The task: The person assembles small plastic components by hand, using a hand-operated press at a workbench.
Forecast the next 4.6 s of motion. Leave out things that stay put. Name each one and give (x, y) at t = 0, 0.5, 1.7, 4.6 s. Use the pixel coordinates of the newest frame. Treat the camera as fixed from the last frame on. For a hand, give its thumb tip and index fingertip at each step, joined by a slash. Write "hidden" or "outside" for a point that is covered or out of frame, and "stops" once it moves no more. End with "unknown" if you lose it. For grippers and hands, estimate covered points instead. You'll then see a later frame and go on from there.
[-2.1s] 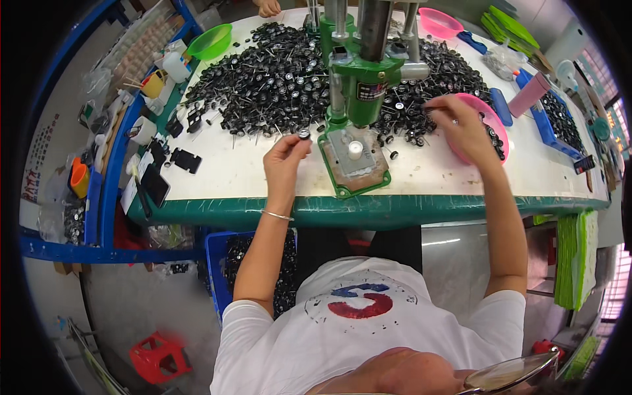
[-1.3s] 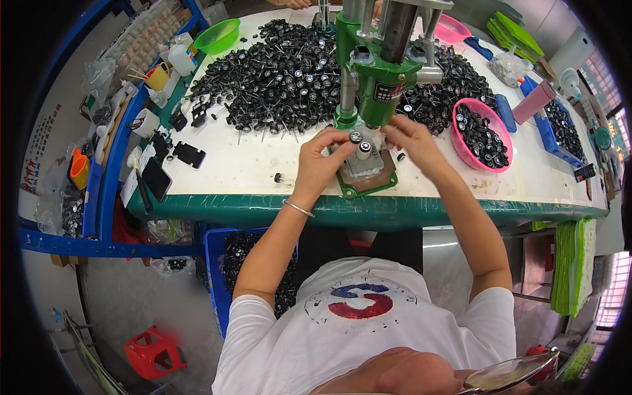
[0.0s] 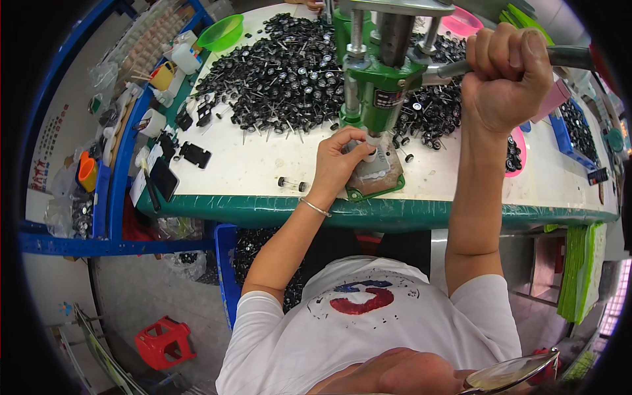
metal press lever with red knob: (513, 61) (443, 31) (419, 28) (442, 35)
black wheel with metal axle: (372, 153) (333, 140) (296, 154) hidden
left hand: (371, 147)/(369, 143) (332, 140)/(330, 139) (284, 128)/(281, 123) (321, 140)/(316, 138)
right hand: (533, 36)/(518, 68) outside (483, 132)/(481, 128) outside

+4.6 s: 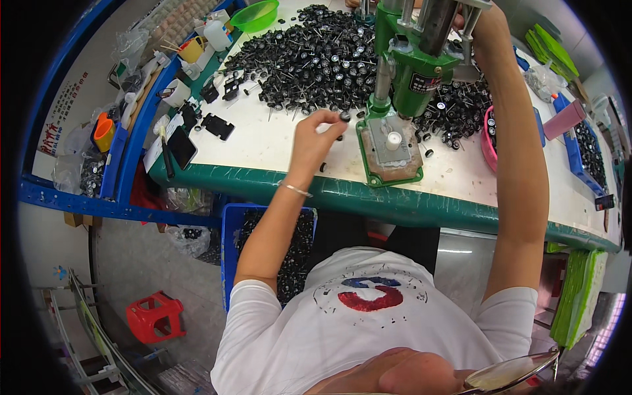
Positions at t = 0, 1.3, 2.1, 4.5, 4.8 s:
metal press lever with red knob: (468, 38) (460, 30) (460, 30) (532, 58) (478, 41)
black wheel with metal axle: hidden (332, 112) (363, 137) (404, 134) (394, 136)
left hand: (344, 127)/(339, 125) (331, 120)/(324, 116) (335, 142)/(335, 136) (396, 137)/(396, 131) (394, 133)/(395, 128)
right hand: outside (515, 154)/(517, 150) (509, 165)/(510, 158) (558, 43)/(544, 65) outside

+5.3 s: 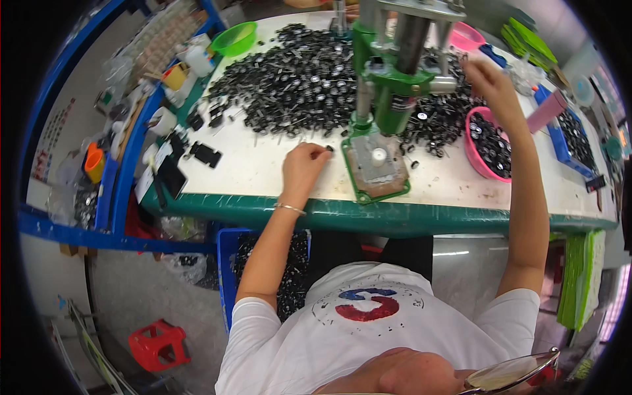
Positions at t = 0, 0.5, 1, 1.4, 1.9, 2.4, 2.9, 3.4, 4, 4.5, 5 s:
small black wheel: hidden (485, 154) (441, 136) (378, 153) (373, 154) stops
black wheel with metal axle: hidden hidden hidden hidden hidden hidden (284, 132) (305, 132) (369, 146) stops
left hand: (326, 152)/(321, 153) (310, 128)/(301, 132) (302, 132)/(300, 129) (296, 127)/(295, 124) (271, 125)/(272, 124) (308, 128)/(311, 128) (278, 136)/(280, 135) (303, 142)/(302, 136) (372, 148)/(370, 144) stops
right hand: (468, 69)/(462, 66) (486, 164)/(487, 155) (444, 138)/(442, 137) (384, 150)/(383, 154) (378, 150)/(378, 139) (379, 154)/(370, 146) (376, 161)/(370, 151) (376, 161)/(372, 142) (443, 70)/(432, 64) (392, 153)/(390, 144) (368, 162)/(377, 149)

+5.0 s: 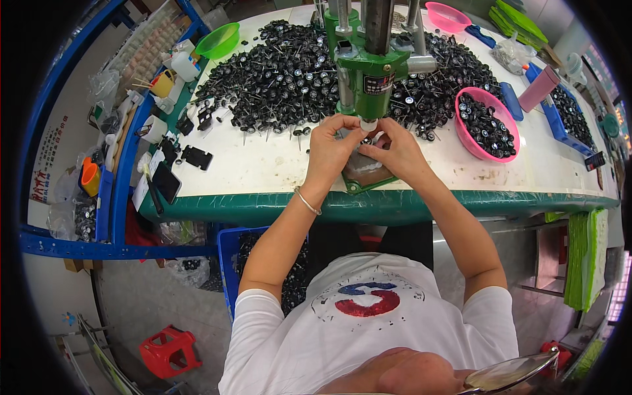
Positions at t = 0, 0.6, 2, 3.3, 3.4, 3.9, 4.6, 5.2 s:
metal press lever with red knob: (417, 28) (417, 28) (482, 37) (418, 27) stops
black wheel with metal axle: (361, 132) (365, 140) (368, 142) (319, 147) (319, 147) (319, 147) hidden hidden
black wheel with metal axle: hidden hidden hidden (293, 134) (287, 133) (313, 133) (345, 131) (366, 142)
small black wheel: hidden hidden hidden hidden hidden (485, 122) (365, 142) (366, 145)
left hand: (365, 132)/(362, 128) (367, 133)/(365, 130) (367, 140)/(366, 137) (289, 140)/(285, 142) (286, 140)/(283, 141) (313, 142)/(311, 139) (344, 143)/(342, 136) (369, 136)/(368, 132)
right hand: (363, 149)/(371, 136) (444, 24)/(423, 24) (495, 12)/(490, 47) (488, 133)/(490, 132) (490, 132)/(492, 132) (487, 125)/(486, 120) (367, 149)/(365, 137) (439, 34)/(422, 28)

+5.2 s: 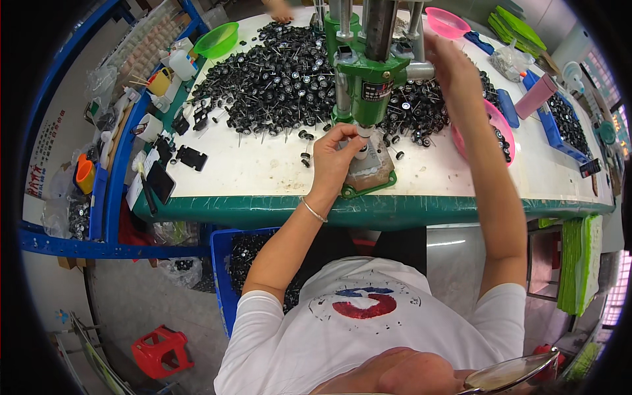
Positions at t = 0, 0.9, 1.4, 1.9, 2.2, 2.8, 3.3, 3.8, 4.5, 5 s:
metal press lever with red knob: (418, 30) (435, 49) (443, 44) (420, 29) (417, 34) stops
black wheel with metal axle: (362, 146) (361, 147) (362, 147) (312, 149) (303, 164) hidden hidden hidden hidden hidden
small black wheel: hidden hidden hidden hidden hidden hidden hidden hidden (487, 139) (387, 136)
left hand: (365, 140)/(364, 136) (361, 143)/(360, 137) (361, 141)/(360, 137) (313, 149)/(309, 144) (305, 173)/(301, 166) outside/(187, 381) (153, 384)/(128, 371) (143, 393)/(129, 373) (303, 139)/(297, 136) (314, 133)/(308, 129)
right hand: (439, 40)/(422, 33) outside/(478, 4) outside/(474, 10) outside/(415, 0) (487, 79)/(480, 78) (485, 129)/(487, 128) (488, 132)/(489, 131) (489, 140)/(489, 131) (493, 145)/(489, 137) (391, 143)/(390, 133)

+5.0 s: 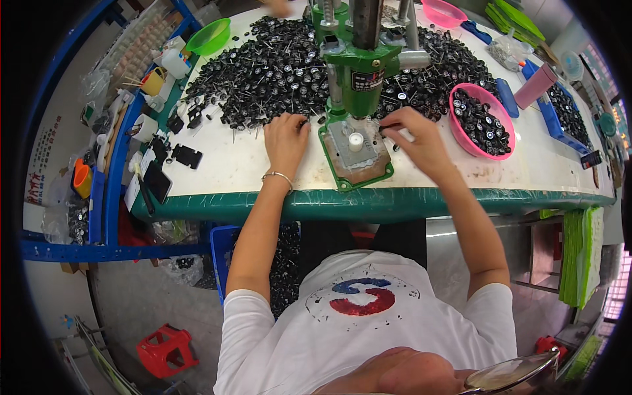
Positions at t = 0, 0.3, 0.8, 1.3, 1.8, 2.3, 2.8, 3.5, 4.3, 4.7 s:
metal press lever with red knob: (411, 25) (411, 25) (411, 25) (411, 25) (415, 22) (418, 32) (487, 25) (414, 19) stops
small black wheel: (382, 128) (361, 132) (356, 138) (358, 141) (358, 141) hidden hidden hidden hidden hidden
black wheel with metal axle: hidden hidden (287, 105) (310, 121) (359, 139) (356, 140) (358, 141) (312, 149) stops
left hand: (309, 127)/(303, 123) (307, 130)/(304, 127) (293, 110)/(290, 100) (317, 127)/(317, 119) (363, 136)/(366, 129) (361, 135)/(365, 126) (358, 138)/(360, 132) (313, 139)/(305, 148) (298, 126)/(295, 125) (295, 130)/(296, 121)
right hand: (387, 135)/(386, 125) (369, 139)/(367, 133) (364, 143)/(361, 124) (417, 102)/(412, 90) outside outside (535, 14)/(513, 35) (452, 34)/(441, 32) (471, 123)/(470, 116) (475, 124)/(473, 116)

